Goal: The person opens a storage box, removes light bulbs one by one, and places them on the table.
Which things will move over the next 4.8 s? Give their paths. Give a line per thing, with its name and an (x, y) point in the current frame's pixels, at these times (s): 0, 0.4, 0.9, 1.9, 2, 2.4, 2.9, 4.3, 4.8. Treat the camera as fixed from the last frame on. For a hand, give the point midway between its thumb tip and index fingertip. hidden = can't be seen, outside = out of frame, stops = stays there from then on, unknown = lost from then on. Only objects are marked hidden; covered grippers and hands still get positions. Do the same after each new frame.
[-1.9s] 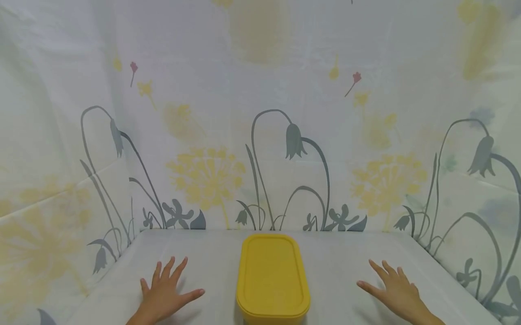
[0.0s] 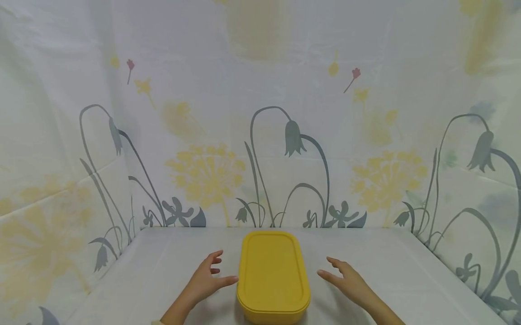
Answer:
yellow box lid: (273, 271) (273, 271) (273, 271) (273, 271) (273, 271) (273, 269) (272, 267) (261, 256) (255, 252)
left hand: (233, 262) (239, 263) (246, 267) (248, 268) (248, 268) (248, 268) (247, 265) (234, 254) (228, 251)
right hand: (325, 263) (314, 262) (303, 264) (300, 269) (300, 269) (300, 268) (300, 265) (293, 253) (287, 250)

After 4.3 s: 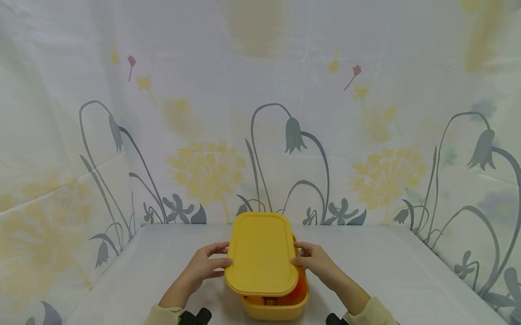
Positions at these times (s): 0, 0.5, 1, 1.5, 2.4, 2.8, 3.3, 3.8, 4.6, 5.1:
yellow box lid: (261, 253) (255, 249) (247, 248) (234, 248) (209, 250) (196, 251) (182, 254) (177, 265) (180, 276) (182, 278)
left hand: (234, 251) (228, 248) (220, 246) (206, 249) (181, 250) (169, 251) (155, 255) (152, 263) (156, 274) (154, 279)
right hand: (293, 250) (287, 247) (279, 246) (267, 248) (243, 253) (230, 256) (215, 258) (210, 270) (211, 280) (212, 280)

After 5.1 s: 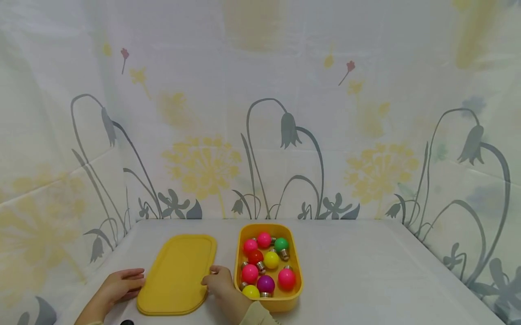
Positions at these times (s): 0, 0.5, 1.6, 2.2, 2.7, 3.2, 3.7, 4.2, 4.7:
left hand: (150, 274) (159, 265) (215, 254) (239, 263) stops
right hand: (208, 274) (204, 262) (230, 238) (246, 231) (250, 227) (252, 241) (258, 253) (257, 257) (256, 247)

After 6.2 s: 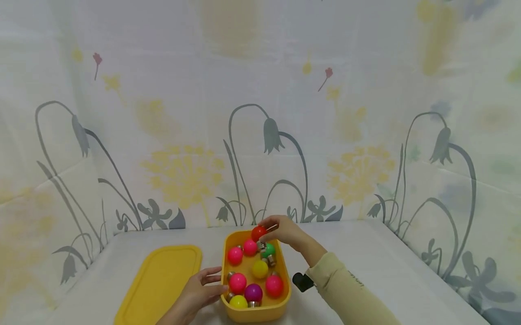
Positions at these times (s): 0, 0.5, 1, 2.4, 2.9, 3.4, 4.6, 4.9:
red light bulb: (259, 236) (266, 234) (282, 234) (300, 250) stops
right hand: (262, 232) (268, 230) (284, 229) (304, 245) (303, 248) (307, 243) (290, 231) (283, 230)

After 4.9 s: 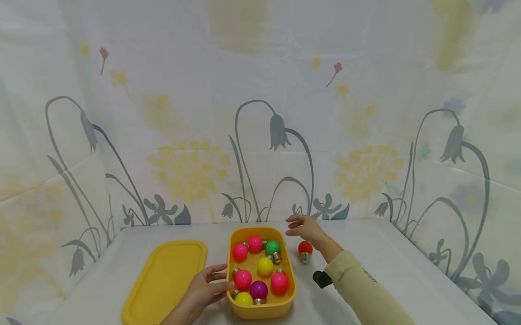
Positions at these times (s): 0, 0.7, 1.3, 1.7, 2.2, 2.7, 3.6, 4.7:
pink light bulb: (240, 252) (240, 252) (240, 252) (240, 252) (240, 252) (239, 257) (241, 247) (267, 243)
right hand: (288, 226) (272, 226) (261, 225) (249, 231) (245, 244) (243, 255) (244, 246) (269, 240)

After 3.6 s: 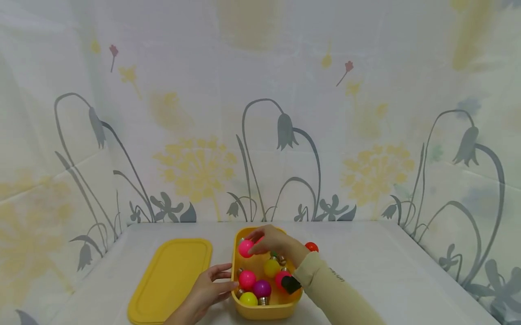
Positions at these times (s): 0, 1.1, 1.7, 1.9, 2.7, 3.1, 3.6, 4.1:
pink light bulb: (247, 247) (272, 243) (284, 240) (287, 242) (298, 249) (308, 251) (319, 255) (325, 254)
right hand: (249, 246) (275, 241) (286, 239) (288, 239) (300, 247) (309, 249) (320, 253) (328, 253)

